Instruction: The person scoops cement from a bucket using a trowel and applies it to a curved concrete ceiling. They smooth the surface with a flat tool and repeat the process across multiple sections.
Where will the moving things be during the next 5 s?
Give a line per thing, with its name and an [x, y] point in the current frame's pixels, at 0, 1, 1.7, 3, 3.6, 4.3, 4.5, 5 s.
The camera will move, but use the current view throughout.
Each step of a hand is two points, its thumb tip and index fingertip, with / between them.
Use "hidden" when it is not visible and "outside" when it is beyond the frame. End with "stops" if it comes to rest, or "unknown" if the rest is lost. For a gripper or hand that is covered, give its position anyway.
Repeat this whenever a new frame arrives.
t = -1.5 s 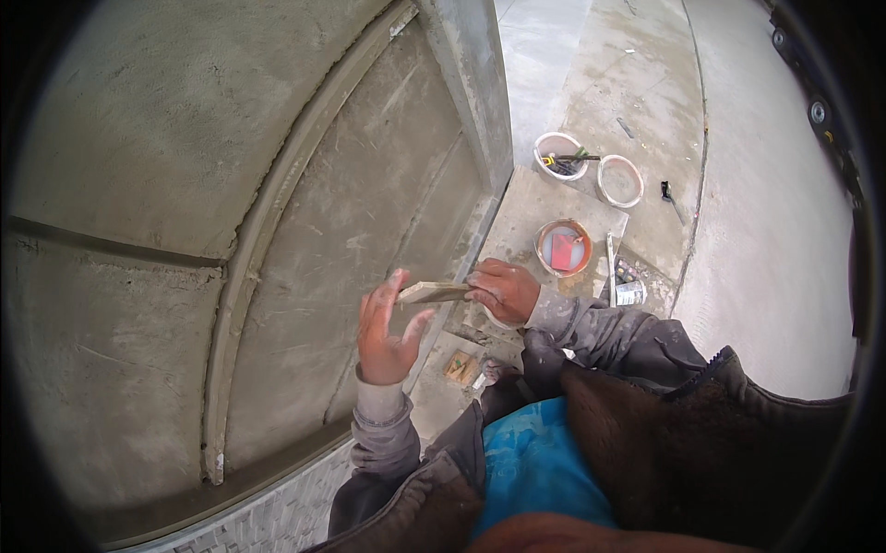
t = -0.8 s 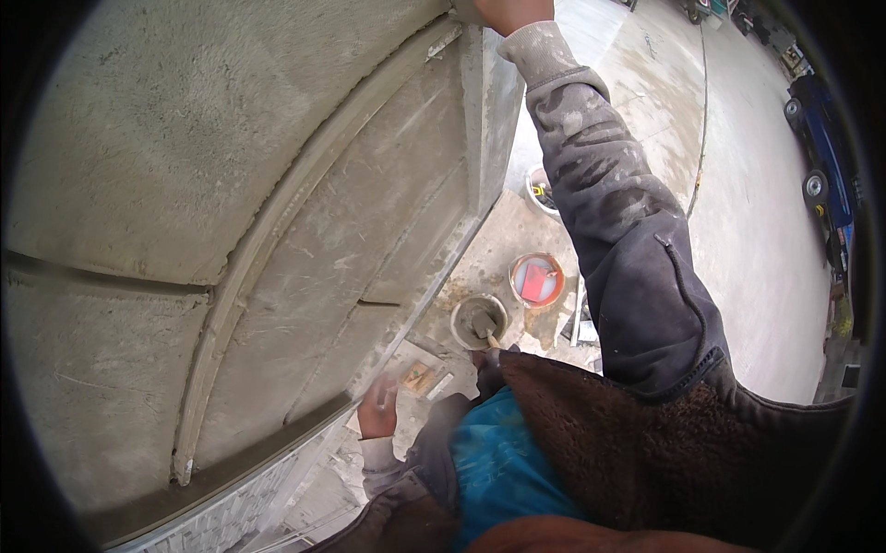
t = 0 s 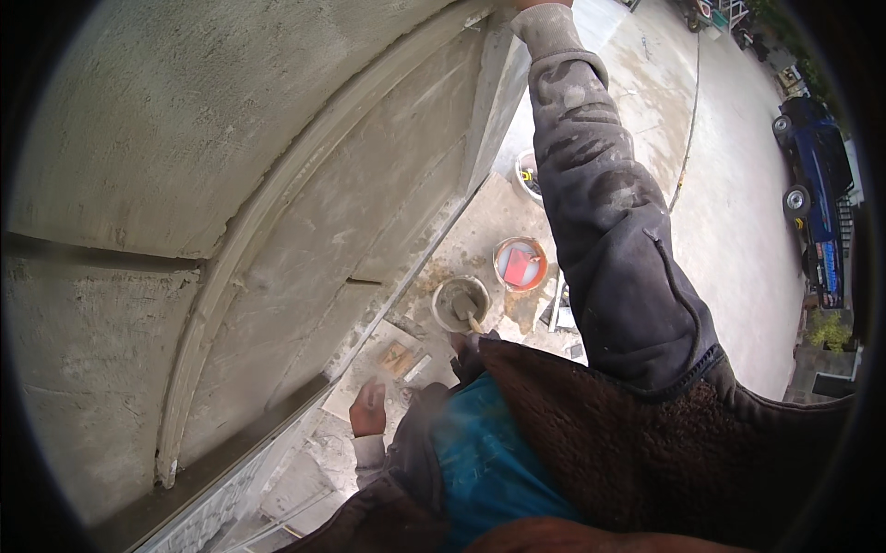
flat wooden smoothing board: hidden hidden outside [352, 79] [278, 166] [203, 116] [188, 116] [193, 189]
left hand: [380, 388]/[374, 379] [366, 410]/[365, 399] [446, 69]/[468, 68] [388, 113]/[388, 104] [327, 183]/[333, 163] [298, 229]/[307, 212] [291, 233]/[297, 224] [281, 237]/[293, 221]
right hand: outside outside outside outside [178, 104]/[204, 48] [146, 191]/[169, 154] [145, 193]/[169, 166] [115, 238]/[118, 191]

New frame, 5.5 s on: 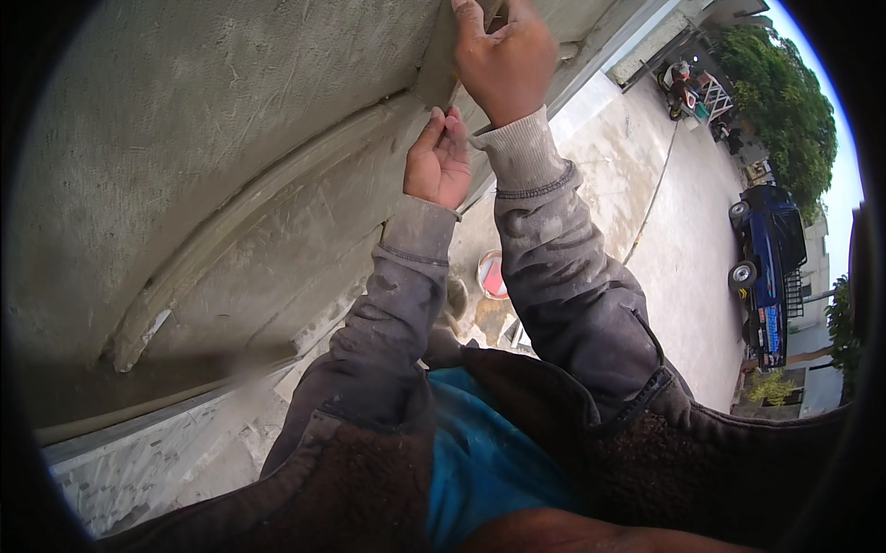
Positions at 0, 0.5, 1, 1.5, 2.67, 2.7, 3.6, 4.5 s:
flat wooden smoothing board: [446, 41] [432, 63] [360, 107] [271, 165] [154, 309] [153, 311] [122, 350] [103, 352]
left hand: [433, 114]/[441, 112] [422, 119]/[430, 116] [365, 151]/[378, 144] [295, 196]/[310, 180] [185, 308]/[191, 286] [184, 309]/[190, 287] [149, 339]/[153, 320] [134, 361]/[136, 337]
right hand: outside outside outside [239, 47]/[271, 21] [56, 250]/[54, 222] [54, 254]/[52, 228] [32, 318]/[34, 307] [35, 315]/[37, 283]

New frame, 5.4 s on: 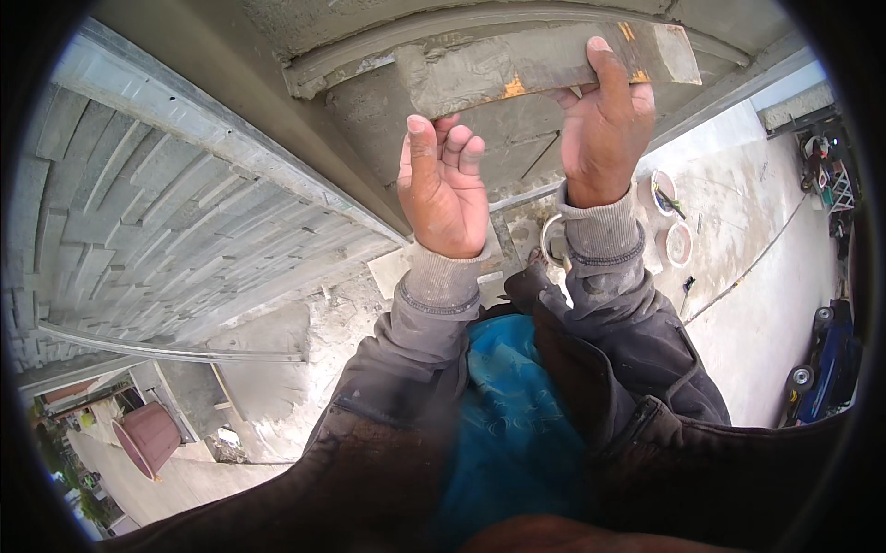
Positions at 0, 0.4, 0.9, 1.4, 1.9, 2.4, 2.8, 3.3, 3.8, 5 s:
flat wooden smoothing board: [547, 64] [575, 157] [573, 216] [543, 258] [545, 259] [543, 234] [544, 232] [560, 222] [587, 204] [473, 137]
wooden-handled trowel: [564, 255] [564, 255] [564, 255] [565, 251] [575, 251] [582, 259] [574, 255] stops
left hand: [412, 129]/[431, 117] [567, 170]/[562, 177] [563, 203]/[557, 208] [549, 244]/[543, 241] [555, 244]/[546, 240] [541, 236]/[542, 227] [541, 235]/[543, 226] [559, 219]/[556, 215] [555, 218]/[550, 216] [387, 148]/[392, 140]
right hand: [603, 43]/[595, 38] [616, 170]/[599, 161] [564, 290]/[566, 290] [560, 271]/[568, 271] [570, 273]/[574, 272] [579, 276]/[587, 268] [574, 273]/[582, 263] [580, 258]/[588, 253] [629, 212]/[619, 195] [560, 146]/[557, 125]

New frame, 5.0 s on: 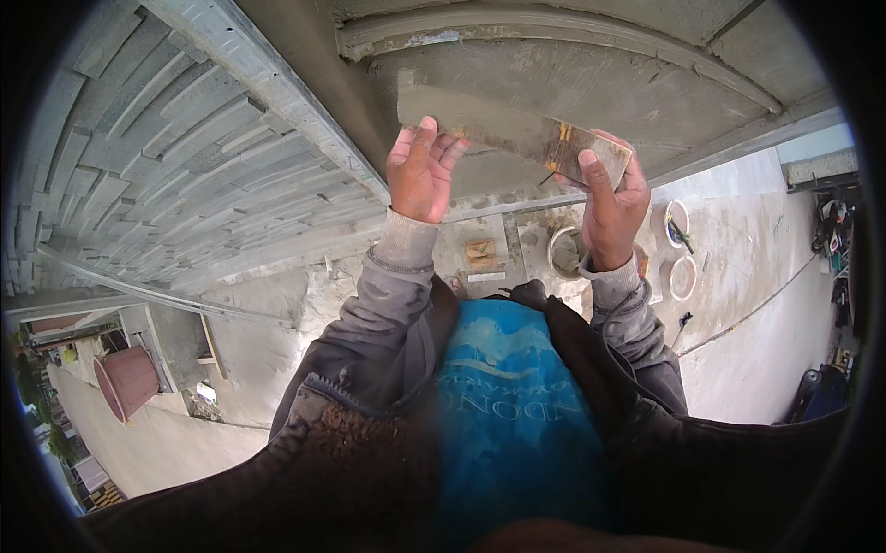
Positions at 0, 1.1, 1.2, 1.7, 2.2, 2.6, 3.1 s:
flat wooden smoothing board: [509, 127] [475, 44] [475, 41] [472, 34] [510, 80] [509, 78] [468, 65]
left hand: [425, 123]/[431, 117] [388, 90]/[400, 83] [388, 87]/[399, 80] [391, 76]/[401, 71] [456, 97]/[454, 92] [444, 85]/[441, 76] [414, 74]/[404, 66]
right hand: [591, 150]/[591, 132] [578, 18]/[561, 11] [579, 15]/[562, 9] [580, 14]/[560, 5] [609, 107]/[594, 87] [589, 110]/[591, 86] [545, 96]/[546, 79]

